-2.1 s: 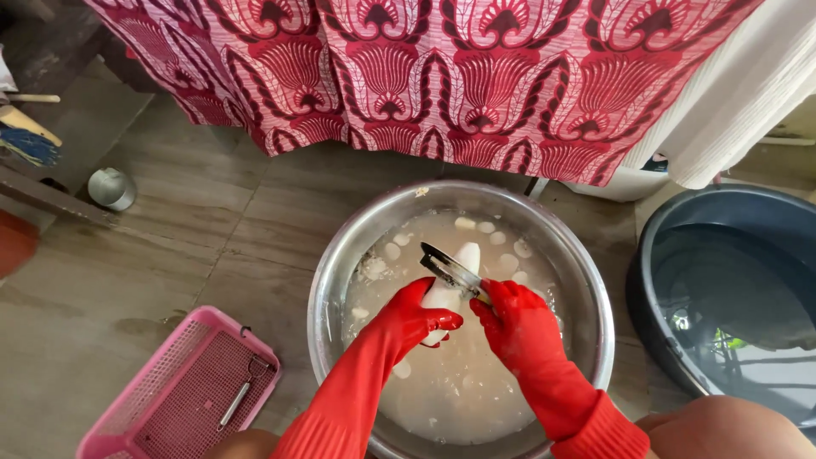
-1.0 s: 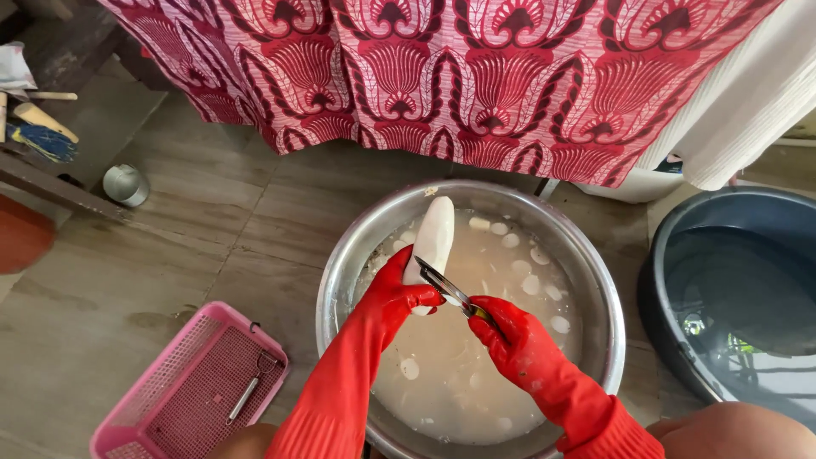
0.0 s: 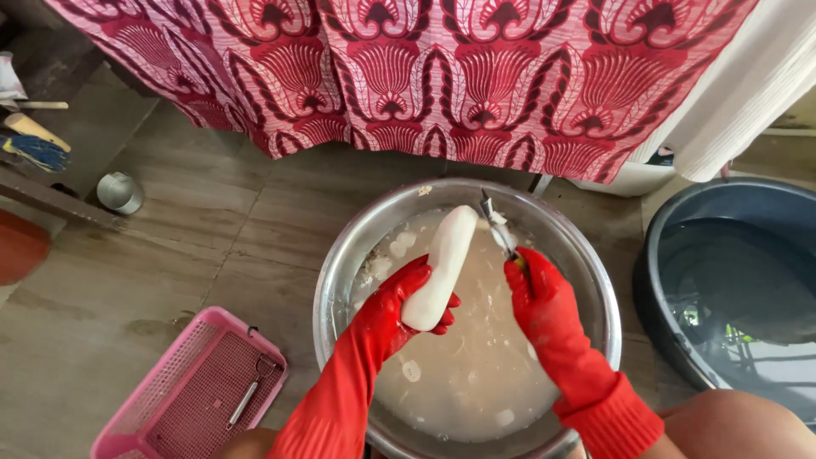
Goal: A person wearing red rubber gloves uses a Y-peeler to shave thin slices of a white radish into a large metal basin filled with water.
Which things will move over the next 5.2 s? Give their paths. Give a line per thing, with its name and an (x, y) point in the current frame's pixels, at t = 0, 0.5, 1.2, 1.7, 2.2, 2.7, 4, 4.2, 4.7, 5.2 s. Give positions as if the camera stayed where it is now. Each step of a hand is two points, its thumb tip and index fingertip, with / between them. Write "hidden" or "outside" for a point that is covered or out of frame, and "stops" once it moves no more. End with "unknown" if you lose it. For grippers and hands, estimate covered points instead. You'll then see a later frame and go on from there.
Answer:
peeled white radish: (441, 268) (449, 286) (449, 287) (448, 281) (449, 282) (432, 281) (438, 289) stops
yellow-handled metal peeler: (504, 236) (503, 241) (502, 240) (475, 252) (500, 259) (485, 262) (453, 275) (508, 236) (448, 287) (453, 266)
left hand: (428, 270)/(440, 258) (440, 290)/(448, 270) (449, 333)/(457, 291) (438, 319)/(443, 281) (437, 311)/(442, 272) (420, 262)/(440, 275) (446, 319)/(442, 265) (449, 320)/(442, 249) (457, 327)/(440, 244) (454, 302)/(443, 253)
right hand: (504, 271)/(515, 254) (502, 276)/(513, 254) (508, 268)/(513, 254) (490, 286)/(498, 268) (512, 286)/(516, 276) (495, 284)/(496, 288) (476, 300)/(475, 273) (508, 269)/(518, 250) (473, 302)/(468, 283) (480, 291)/(484, 265)

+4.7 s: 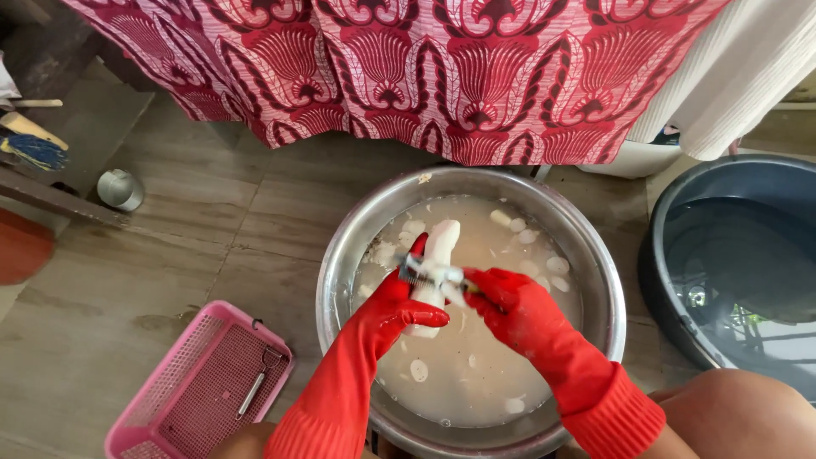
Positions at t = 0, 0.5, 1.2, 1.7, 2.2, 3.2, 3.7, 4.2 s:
peeled white radish: (433, 278) (436, 280) (434, 283) (434, 290) (427, 284) outside hidden hidden
yellow-handled metal peeler: (446, 278) (451, 256) (477, 243) (490, 257) (481, 367) hidden hidden hidden
left hand: (454, 319)/(436, 235) (451, 295)/(440, 244) (443, 288)/(441, 247) (460, 309)/(448, 247) (419, 256)/(430, 264) (440, 323)/(429, 287) (445, 283)/(431, 244) (356, 274)/(307, 190)
right hand: (471, 293)/(466, 273) (479, 280)/(482, 254) (489, 265)/(497, 243) (495, 279)/(500, 281) (491, 376)/(492, 363) outside unknown

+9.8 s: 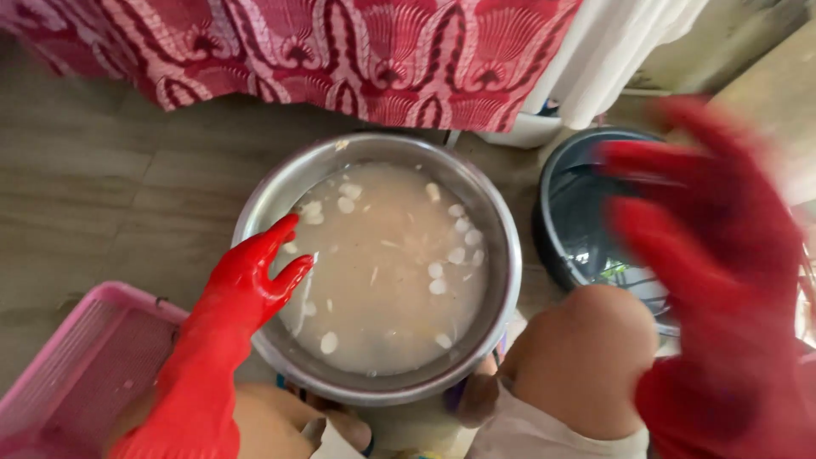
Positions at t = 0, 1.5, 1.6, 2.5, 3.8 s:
yellow-handled metal peeler: hidden hidden hidden (418, 264) (446, 314)
left hand: (306, 260)/(294, 221) (400, 312)/(395, 302) (407, 308)/(400, 310) (343, 344)/(336, 343) (384, 236)/(379, 215)
right hand: (596, 230)/(636, 123) (400, 272)/(378, 251) (404, 245)/(383, 241) (418, 283)/(429, 277) (439, 227)/(445, 224)

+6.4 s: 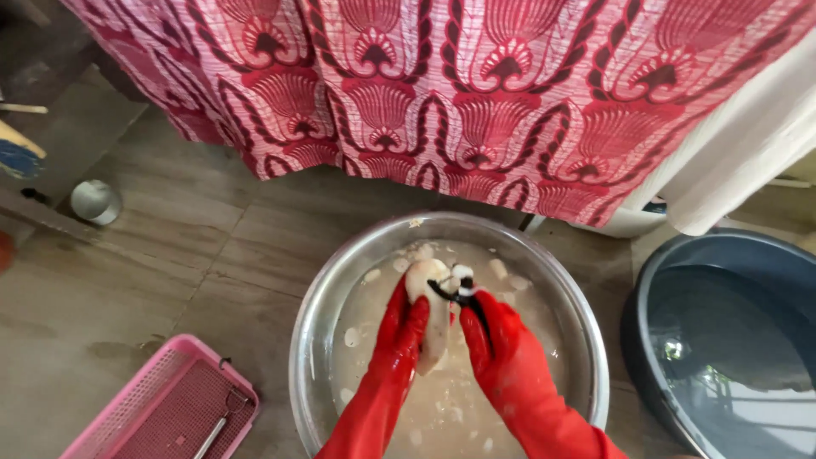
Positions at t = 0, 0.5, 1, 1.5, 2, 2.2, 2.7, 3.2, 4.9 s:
black Y-peeler: (462, 297) (475, 290) (465, 308) (467, 297) (470, 306) (464, 310) (445, 324) (467, 305) (454, 320)
white radish with brownish end: (430, 312) (442, 318) (433, 303) (439, 297) (441, 303) (441, 303) (420, 294) (445, 316) (428, 302)
left hand: (419, 298)/(412, 268) (457, 319)/(442, 258) (454, 327)/(416, 263) (457, 316)/(411, 260) (444, 328)/(422, 267) (432, 311)/(426, 274) (396, 259)/(423, 262) (454, 331)/(447, 274) (409, 296)/(438, 305)
right hand: (468, 321)/(467, 299) (482, 313)/(482, 290) (473, 331)/(474, 310) (468, 331)/(476, 301) (471, 334)/(477, 310) (463, 344)/(467, 325) (450, 346)/(456, 334) (472, 329)/(468, 310) (454, 347)/(461, 341)

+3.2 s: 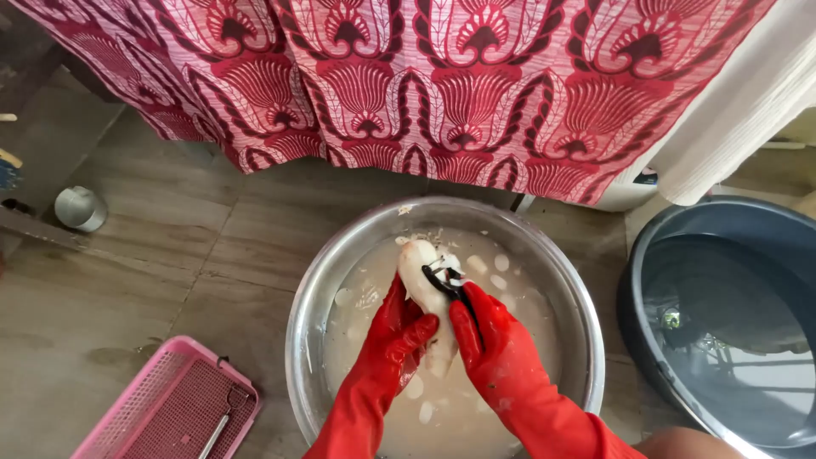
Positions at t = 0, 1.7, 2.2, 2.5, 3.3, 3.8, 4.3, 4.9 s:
black Y-peeler: (453, 289) (441, 305) (434, 314) (459, 272) (458, 260) (460, 272) (468, 273) (440, 286)
white radish with brownish end: (428, 301) (416, 288) (415, 275) (427, 280) (428, 278) (428, 275) (432, 275) (419, 260)
left hand: (436, 316)/(429, 258) (396, 283)/(427, 290) (416, 278)/(424, 262) (420, 278)/(431, 261) (420, 274)/(424, 257) (435, 281)/(424, 249) (448, 298)/(428, 250) (438, 289)/(409, 240)
right hand: (458, 313)/(454, 294) (441, 332)/(448, 325) (441, 333)/(445, 325) (457, 300)/(457, 285) (458, 288)/(455, 283) (454, 299)/(457, 293) (464, 300)/(470, 294) (442, 309)/(447, 297)

